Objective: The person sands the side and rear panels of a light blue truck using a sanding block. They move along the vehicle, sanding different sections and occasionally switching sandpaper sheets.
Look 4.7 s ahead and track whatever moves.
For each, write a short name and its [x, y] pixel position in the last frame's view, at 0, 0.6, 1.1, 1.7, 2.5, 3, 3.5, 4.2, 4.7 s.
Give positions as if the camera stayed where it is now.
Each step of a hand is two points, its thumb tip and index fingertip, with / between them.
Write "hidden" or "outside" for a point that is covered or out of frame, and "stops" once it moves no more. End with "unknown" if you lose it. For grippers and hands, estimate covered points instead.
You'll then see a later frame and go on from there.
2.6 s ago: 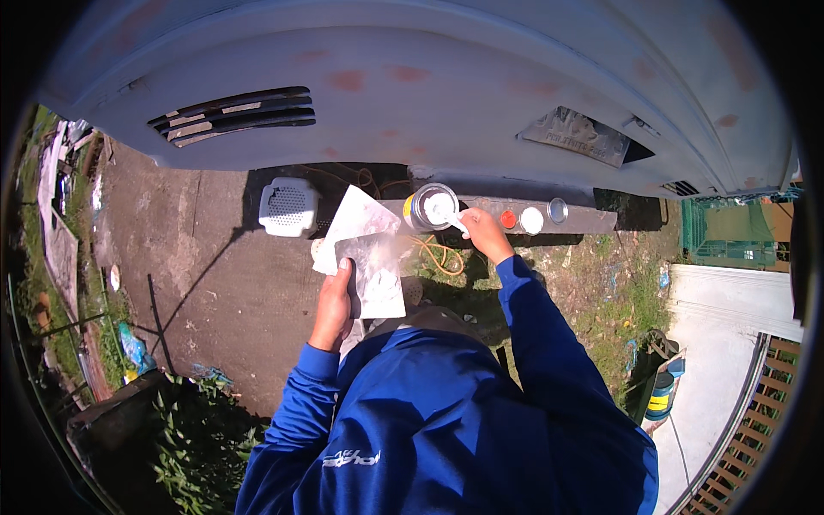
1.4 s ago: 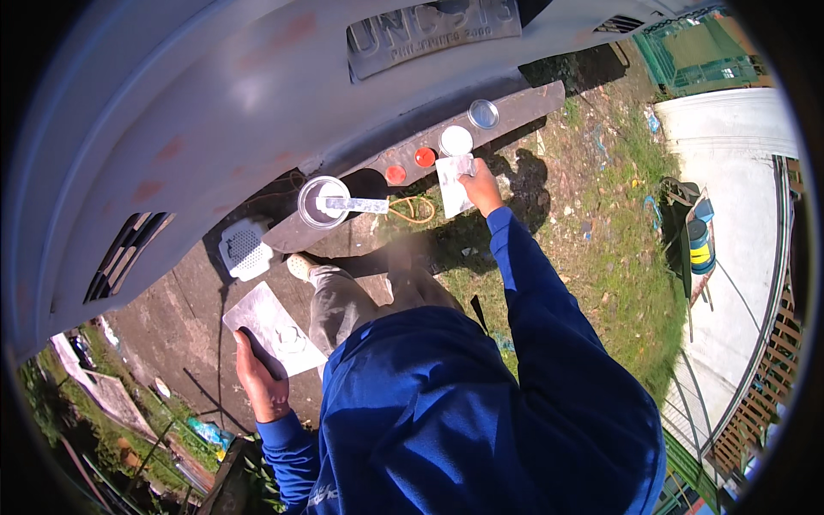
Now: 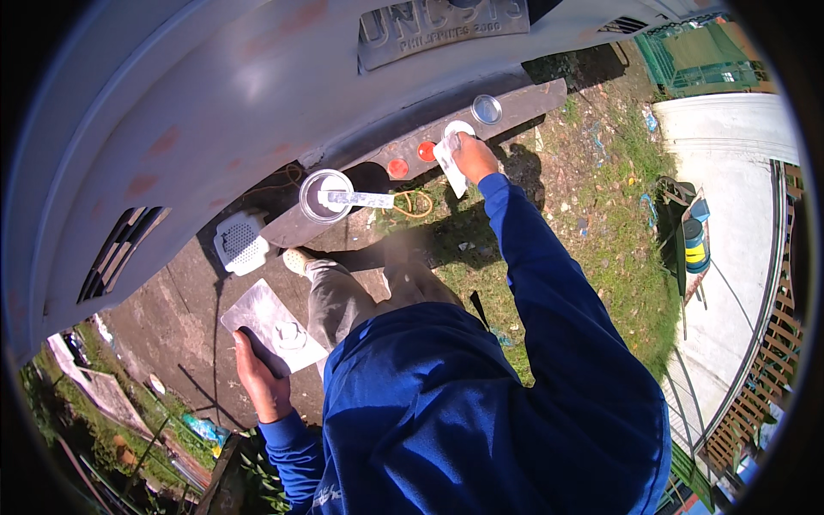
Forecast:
metal putty mixing plate: [273, 328] [275, 327] [287, 319] [286, 323] [288, 322] [290, 322] [349, 225] [316, 229] [203, 387]
metal putty spreader: [451, 164] [445, 167] [460, 170] [445, 165] [443, 165] [452, 167] [497, 168] [439, 206] [232, 401]
left hand: [233, 334]/[248, 316] [236, 334]/[252, 315] [245, 320]/[266, 302] [245, 327]/[265, 309] [246, 324]/[265, 308] [248, 324]/[267, 307] [326, 216]/[342, 206] [269, 226]/[304, 190] [180, 390]/[188, 359]
right hand: [459, 149]/[459, 140] [452, 154]/[455, 140] [464, 158]/[468, 143] [450, 152]/[453, 139] [447, 154]/[452, 140] [456, 155]/[456, 142] [504, 157]/[499, 144] [474, 250]/[425, 232] [275, 418]/[231, 418]

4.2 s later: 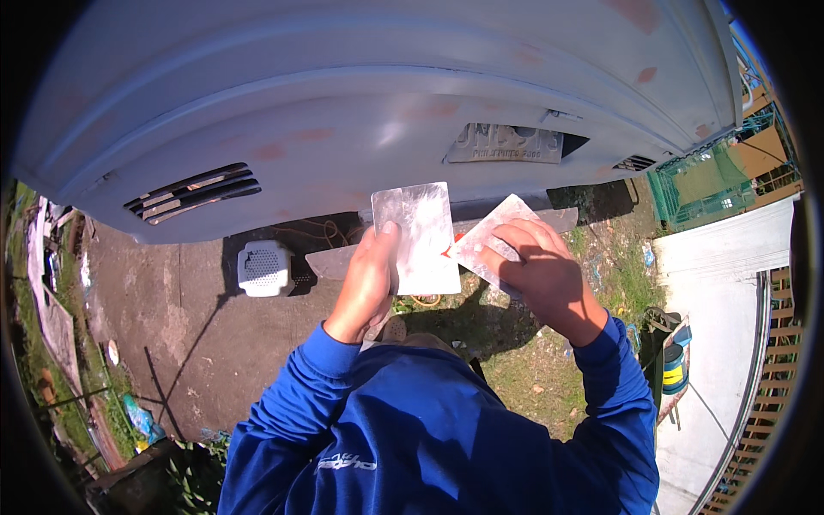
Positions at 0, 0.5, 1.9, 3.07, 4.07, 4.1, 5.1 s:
metal putty mixing plate: [416, 239] [248, 329] [168, 398] [169, 403] [140, 412] [139, 414] [89, 364]
metal putty spreader: [500, 242] [310, 328] [200, 443] [206, 449] [192, 442] [181, 443] [100, 364]
left hand: [393, 223]/[412, 215] [222, 322]/[245, 301] [155, 399]/[160, 381] [159, 407]/[161, 388] [140, 424]/[137, 407] [138, 424]/[136, 409] [87, 372]/[89, 361]
right hand: [511, 274]/[490, 253] [332, 362]/[288, 350] [227, 462]/[187, 459] [233, 461]/[193, 460] [217, 466]/[187, 462] [207, 465]/[177, 460] [108, 382]/[102, 386]

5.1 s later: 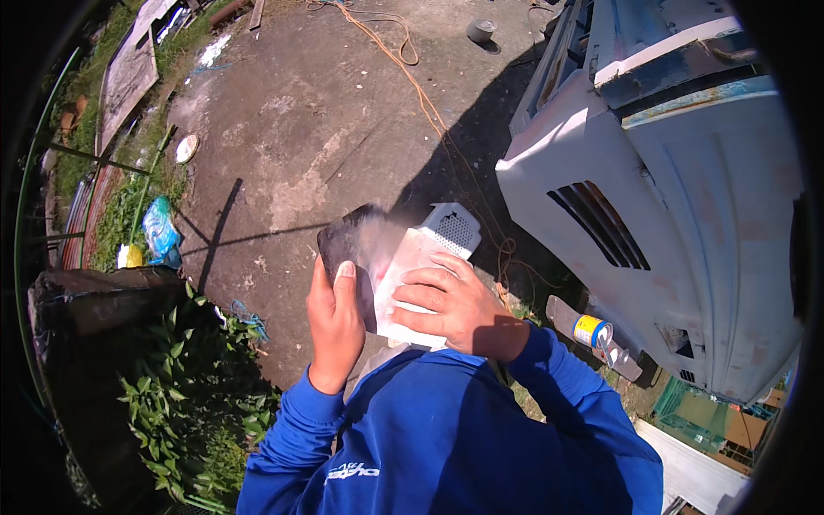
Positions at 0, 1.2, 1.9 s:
metal putty mixing plate: [359, 255] [344, 12] outside
metal putty spreader: [418, 288] [384, 16] outside
left hand: [345, 264]/[348, 243] [333, 11]/[345, 13] outside
right hand: [423, 326]/[395, 320] [376, 28]/[361, 16] outside

